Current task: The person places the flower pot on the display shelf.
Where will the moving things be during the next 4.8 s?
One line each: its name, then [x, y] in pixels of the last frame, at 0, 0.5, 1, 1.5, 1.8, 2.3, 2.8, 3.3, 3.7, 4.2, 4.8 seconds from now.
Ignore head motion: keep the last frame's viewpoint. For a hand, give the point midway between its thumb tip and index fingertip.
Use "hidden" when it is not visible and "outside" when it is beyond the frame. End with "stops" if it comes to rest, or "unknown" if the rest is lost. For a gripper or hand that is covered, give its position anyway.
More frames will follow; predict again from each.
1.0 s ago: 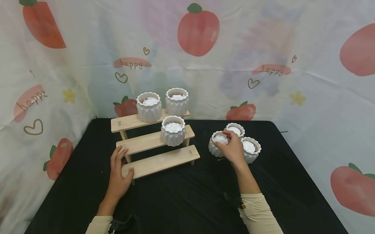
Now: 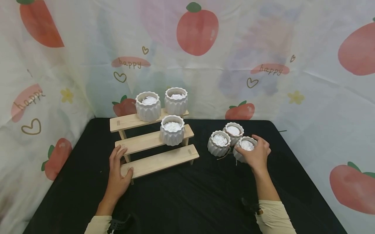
white ribbed flower pot: [246, 150] [246, 149] [246, 149] [246, 149] [247, 149] [246, 147] [240, 146] [231, 146] [223, 146] [208, 146] [189, 149]
right hand: [251, 141] [254, 145] [254, 145] [254, 145] [255, 145] [253, 141] [246, 140] [238, 140] [229, 141] [215, 142] [194, 144]

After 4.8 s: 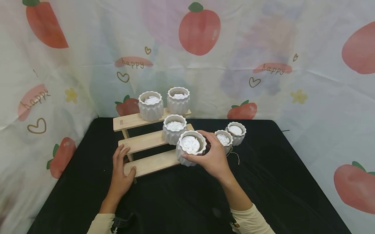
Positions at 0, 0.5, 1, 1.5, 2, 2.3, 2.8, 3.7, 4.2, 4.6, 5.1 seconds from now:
white ribbed flower pot: [191, 148] [170, 149] [159, 149] [151, 147] [145, 144] [144, 141] [144, 138] stops
right hand: [197, 144] [177, 145] [165, 145] [156, 143] [151, 139] [150, 134] [150, 131] [150, 130] [153, 132] [164, 133] [185, 135]

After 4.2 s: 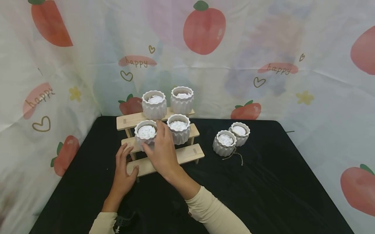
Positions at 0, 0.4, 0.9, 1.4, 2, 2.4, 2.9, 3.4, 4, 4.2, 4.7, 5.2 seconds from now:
right hand: [157, 132] [167, 132] [188, 135] [203, 136] [225, 139] [235, 139] [235, 142] [232, 140] [232, 140] stops

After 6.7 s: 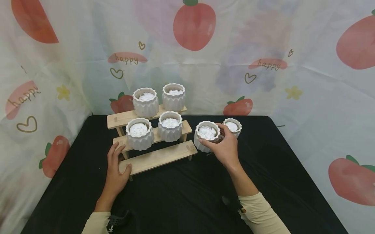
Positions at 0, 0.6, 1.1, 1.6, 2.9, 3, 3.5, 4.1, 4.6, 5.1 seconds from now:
white ribbed flower pot with twine: [207, 136] [200, 138] [196, 139] [195, 141] [191, 143] stops
right hand: [214, 132] [206, 134] [203, 136] [201, 137] [198, 139] stops

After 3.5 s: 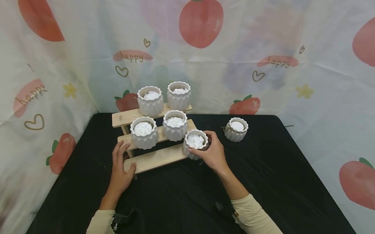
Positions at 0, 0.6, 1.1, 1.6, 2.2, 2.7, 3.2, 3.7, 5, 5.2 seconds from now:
right hand: [203, 141] [202, 141] [202, 142] [203, 141] [205, 141] [208, 143] [223, 137] [242, 134] [243, 128] [243, 127]

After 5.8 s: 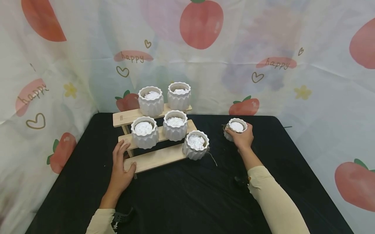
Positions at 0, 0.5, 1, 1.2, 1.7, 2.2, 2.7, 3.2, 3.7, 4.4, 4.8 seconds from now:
white ribbed flower pot with twine: [236, 129] [236, 129] [236, 131] [236, 130] [238, 136] [237, 145] [236, 152] [223, 158] [209, 162] [182, 162] [169, 157]
right hand: [241, 126] [241, 126] [241, 127] [241, 127] [242, 133] [241, 141] [240, 148] [228, 155] [213, 159] [186, 160] [173, 155]

